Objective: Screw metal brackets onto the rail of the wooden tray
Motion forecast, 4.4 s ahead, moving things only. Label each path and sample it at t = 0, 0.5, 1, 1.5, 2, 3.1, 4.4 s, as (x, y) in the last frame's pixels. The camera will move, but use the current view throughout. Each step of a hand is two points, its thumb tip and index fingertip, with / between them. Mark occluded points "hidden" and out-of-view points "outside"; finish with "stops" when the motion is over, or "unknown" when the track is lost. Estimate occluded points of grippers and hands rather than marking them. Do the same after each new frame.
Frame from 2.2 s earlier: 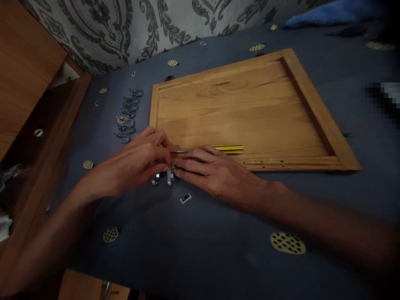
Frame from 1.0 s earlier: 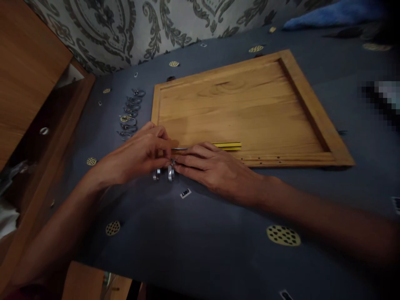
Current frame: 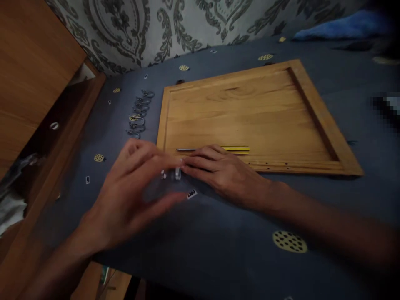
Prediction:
yellow and black screwdriver: (227, 149) (227, 149) (227, 149) (212, 151) (227, 133) (228, 145) (150, 133)
left hand: (177, 191)/(178, 169) (185, 183)/(179, 161) (184, 182)/(180, 164) stops
right hand: (191, 175)/(181, 170) (191, 175)/(180, 169) (191, 174)/(180, 169) (209, 155)/(203, 149) (222, 138)/(224, 134) (211, 140)/(227, 146) (129, 129)/(167, 127)

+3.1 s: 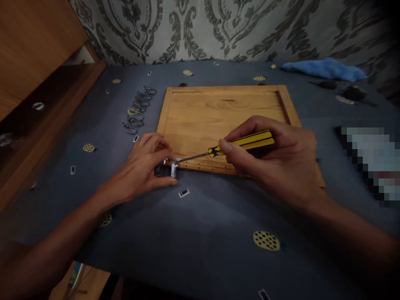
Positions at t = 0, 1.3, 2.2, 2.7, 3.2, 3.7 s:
yellow and black screwdriver: (229, 148) (162, 125) hidden hidden (179, 105) (176, 109)
right hand: (214, 141)/(228, 148) (138, 118)/(176, 123) unknown

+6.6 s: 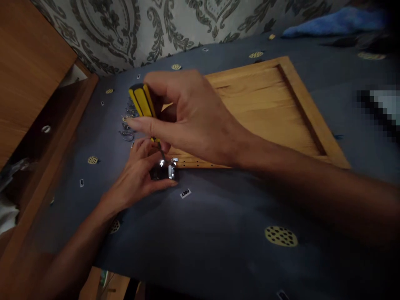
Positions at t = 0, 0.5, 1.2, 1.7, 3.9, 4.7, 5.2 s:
yellow and black screwdriver: (148, 114) (154, 114) (154, 123) (155, 117) hidden (143, 129) (138, 128)
right hand: (127, 121)/(156, 119) (138, 119)/(164, 116) (145, 136)/(155, 139) (141, 131)/(154, 123) unknown

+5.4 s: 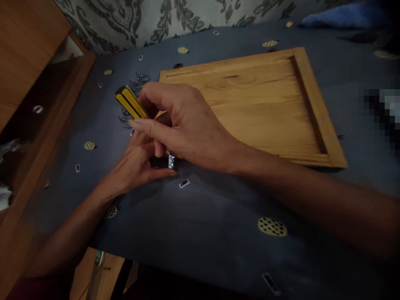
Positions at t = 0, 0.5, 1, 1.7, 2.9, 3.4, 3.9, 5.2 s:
yellow and black screwdriver: (139, 113) (153, 86) (153, 104) (138, 124) (152, 98) (152, 105) (145, 111) (153, 99)
right hand: (127, 119)/(148, 122) (130, 93)/(160, 96) (136, 109)/(164, 111) (130, 136)/(144, 137) (137, 106)/(155, 107) (139, 111)/(158, 113) (137, 124)/(153, 124) (139, 103)/(156, 109)

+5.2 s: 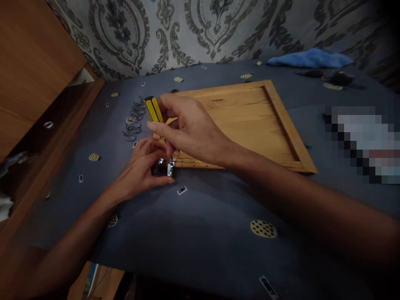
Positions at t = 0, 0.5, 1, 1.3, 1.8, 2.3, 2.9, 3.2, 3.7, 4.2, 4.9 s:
yellow and black screwdriver: (157, 118) (157, 120) (157, 122) (185, 126) (210, 146) (208, 148) (202, 144) (196, 138) (194, 137) (184, 127) (189, 129)
right hand: (147, 121)/(160, 126) (145, 126)/(159, 128) (145, 129)/(156, 130) (169, 135)/(182, 131) (195, 156)/(209, 149) (200, 152)/(207, 157) (196, 149)/(203, 153) (183, 144)/(187, 148) (183, 144)/(188, 148) (167, 129)/(183, 134) (176, 133)/(190, 137)

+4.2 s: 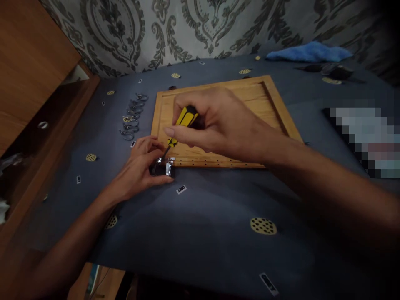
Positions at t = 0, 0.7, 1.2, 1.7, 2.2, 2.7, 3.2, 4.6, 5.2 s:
yellow and black screwdriver: (181, 125) (187, 128) (178, 129) (143, 125) (154, 116) (184, 156) (185, 161) (187, 157) (174, 136)
right hand: (164, 128)/(181, 133) (173, 131)/(188, 135) (160, 134)/(180, 140) (126, 132)/(157, 129) (131, 113)/(167, 120) (170, 161)/(176, 163) (174, 161)/(170, 166) (178, 158)/(175, 158) (170, 136)/(170, 141)

